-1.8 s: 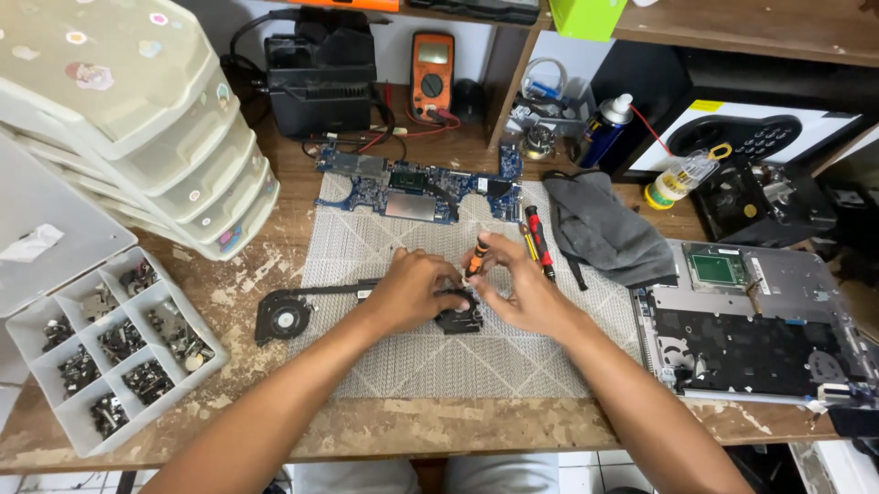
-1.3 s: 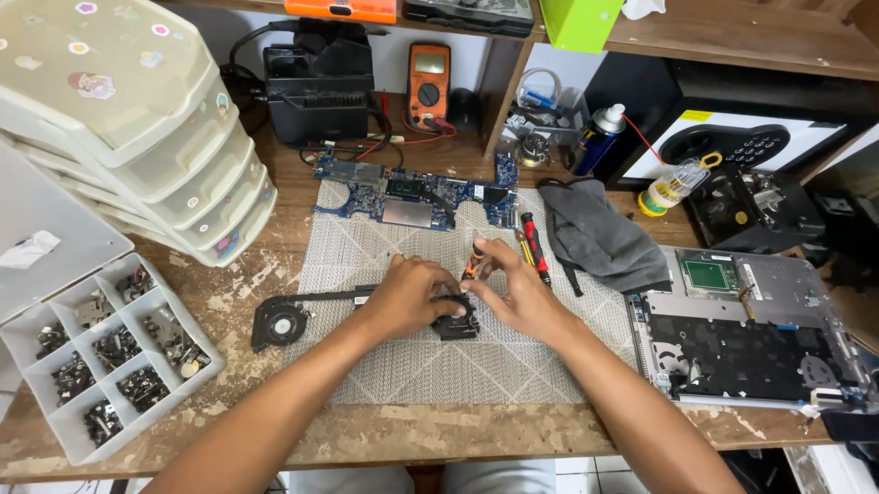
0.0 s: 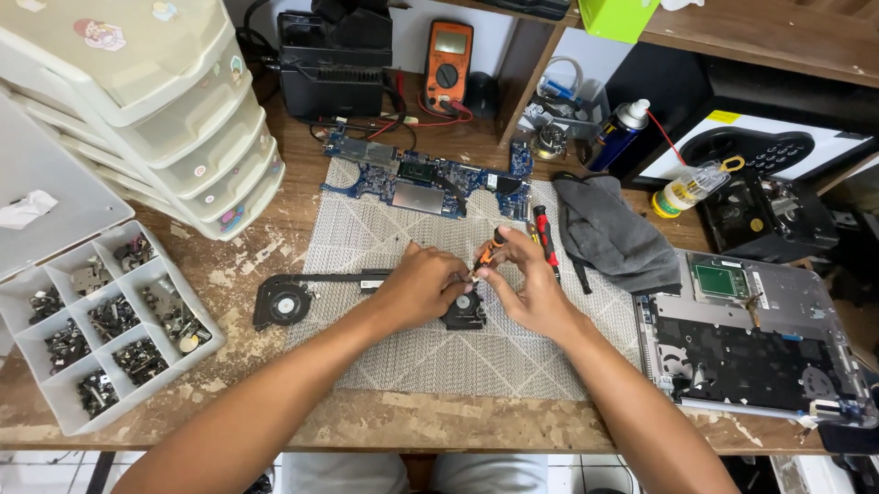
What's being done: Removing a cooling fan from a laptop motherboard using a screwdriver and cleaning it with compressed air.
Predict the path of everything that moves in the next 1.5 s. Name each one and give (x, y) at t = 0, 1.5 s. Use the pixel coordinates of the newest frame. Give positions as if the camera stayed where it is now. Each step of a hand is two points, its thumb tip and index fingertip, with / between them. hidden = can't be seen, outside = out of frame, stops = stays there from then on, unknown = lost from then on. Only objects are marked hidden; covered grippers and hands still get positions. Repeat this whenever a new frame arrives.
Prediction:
orange and black precision screwdriver: (485, 257) (506, 239)
left hand: (462, 290)/(466, 287) (425, 259)/(436, 259)
right hand: (483, 273)/(499, 227) (502, 247)/(518, 197)

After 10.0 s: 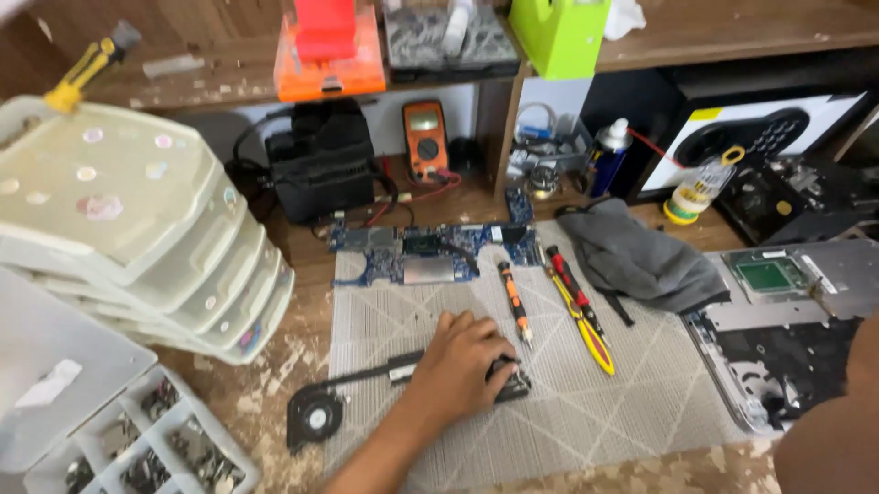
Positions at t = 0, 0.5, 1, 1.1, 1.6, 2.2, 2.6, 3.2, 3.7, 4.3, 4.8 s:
black dual cooling fan and heatsink assembly: (407, 372) (396, 370) (393, 374) stops
left hand: (515, 372)/(514, 358) (502, 368)/(502, 361) (498, 374)/(499, 364) (498, 374)/(498, 363) (500, 374)/(496, 360) (499, 374)/(494, 360) (502, 416)/(496, 355) (500, 411)/(488, 338) (498, 383)/(480, 342) (466, 357)/(472, 338) (490, 412)/(481, 339)

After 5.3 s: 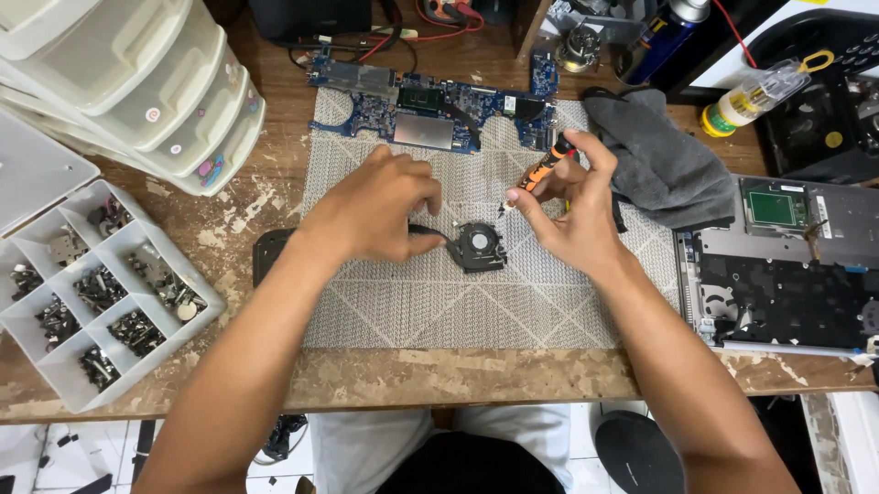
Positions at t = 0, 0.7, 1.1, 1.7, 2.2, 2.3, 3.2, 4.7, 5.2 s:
orange and black precision screwdriver: (537, 174) (531, 176) (523, 190) (508, 209) (498, 219) (495, 220) (491, 219) (494, 224) (491, 230)
black dual cooling fan and heatsink assembly: (378, 236) (368, 239) (354, 245) stops
left hand: (440, 249)/(435, 220) (405, 247)/(409, 235) (439, 249)/(437, 220) (468, 266)/(474, 237) (467, 267)/(473, 244) stops
right hand: (515, 193)/(568, 135) (511, 195)/(559, 138) (498, 214)/(547, 149) (491, 232)/(532, 182) (485, 238)/(520, 190) (483, 240)/(513, 194) (493, 237)/(505, 198) (500, 245)/(511, 209) (486, 252)/(496, 210)

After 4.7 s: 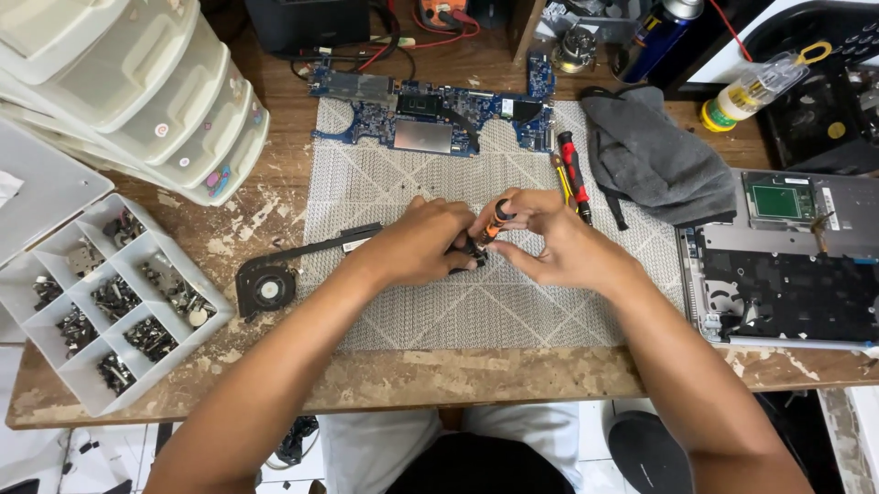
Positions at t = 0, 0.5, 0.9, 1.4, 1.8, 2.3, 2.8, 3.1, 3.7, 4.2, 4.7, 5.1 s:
orange and black precision screwdriver: (493, 225) (489, 231) (489, 229) (489, 229) (487, 229) (490, 224) (494, 217) (489, 222) (488, 226) (485, 224) (514, 198) (545, 155)
left hand: (471, 267)/(472, 244) (474, 270)/(474, 248) (474, 268)/(474, 250) (473, 267)/(474, 249) (473, 264)/(473, 251) (475, 266)/(474, 250) (473, 266)/(472, 252) (472, 268)/(471, 253) (475, 264)/(474, 250) (473, 268)/(472, 250) (472, 268)/(476, 241) (463, 207)/(477, 197)
right hand: (500, 245)/(509, 210) (486, 253)/(494, 211) (490, 252)/(496, 207) (488, 251)/(494, 212) (487, 251)/(491, 210) (491, 244)/(492, 201) (496, 240)/(500, 190) (496, 240)/(494, 193) (484, 247)/(490, 198) (495, 244)/(486, 199) (507, 219)/(543, 159) (536, 169)/(606, 108)

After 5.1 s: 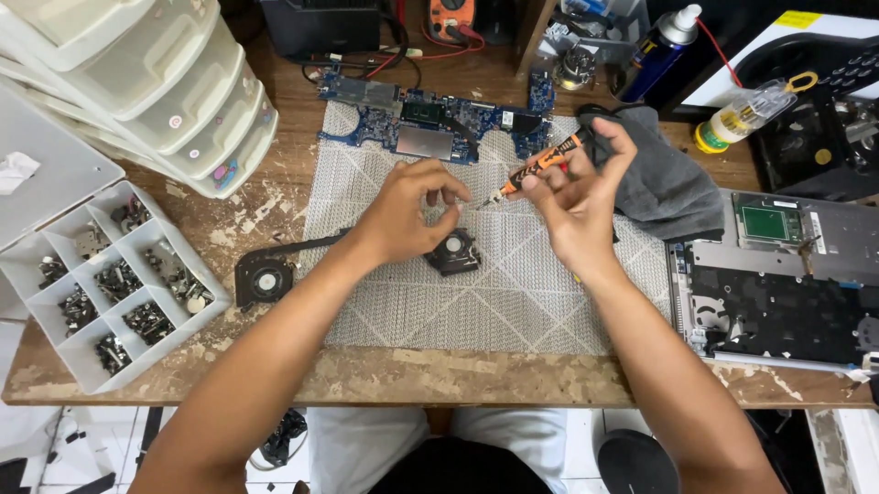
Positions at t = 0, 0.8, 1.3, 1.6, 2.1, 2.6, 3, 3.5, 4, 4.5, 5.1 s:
orange and black precision screwdriver: (538, 166) (535, 167) (535, 166) (539, 166) (532, 169) (529, 172) (528, 173) (484, 221) (489, 216) (512, 196) (514, 196)
left hand: (457, 211)/(471, 202) (472, 210)/(475, 199) (469, 205)/(472, 194) (447, 194)/(458, 176) (426, 204)/(454, 188) (432, 200)/(465, 189) (432, 193)/(462, 179) (420, 269)/(429, 254) (416, 264)/(420, 248) (416, 257)/(419, 250) (411, 236)/(418, 226)
right hand: (529, 179)/(596, 124) (531, 177)/(590, 126) (528, 178)/(588, 128) (526, 178)/(587, 128) (519, 185)/(572, 135) (519, 186)/(569, 134) (518, 187)/(570, 134) (483, 242)/(518, 194) (480, 231)/(511, 186) (510, 205)/(521, 154) (509, 213)/(493, 155)

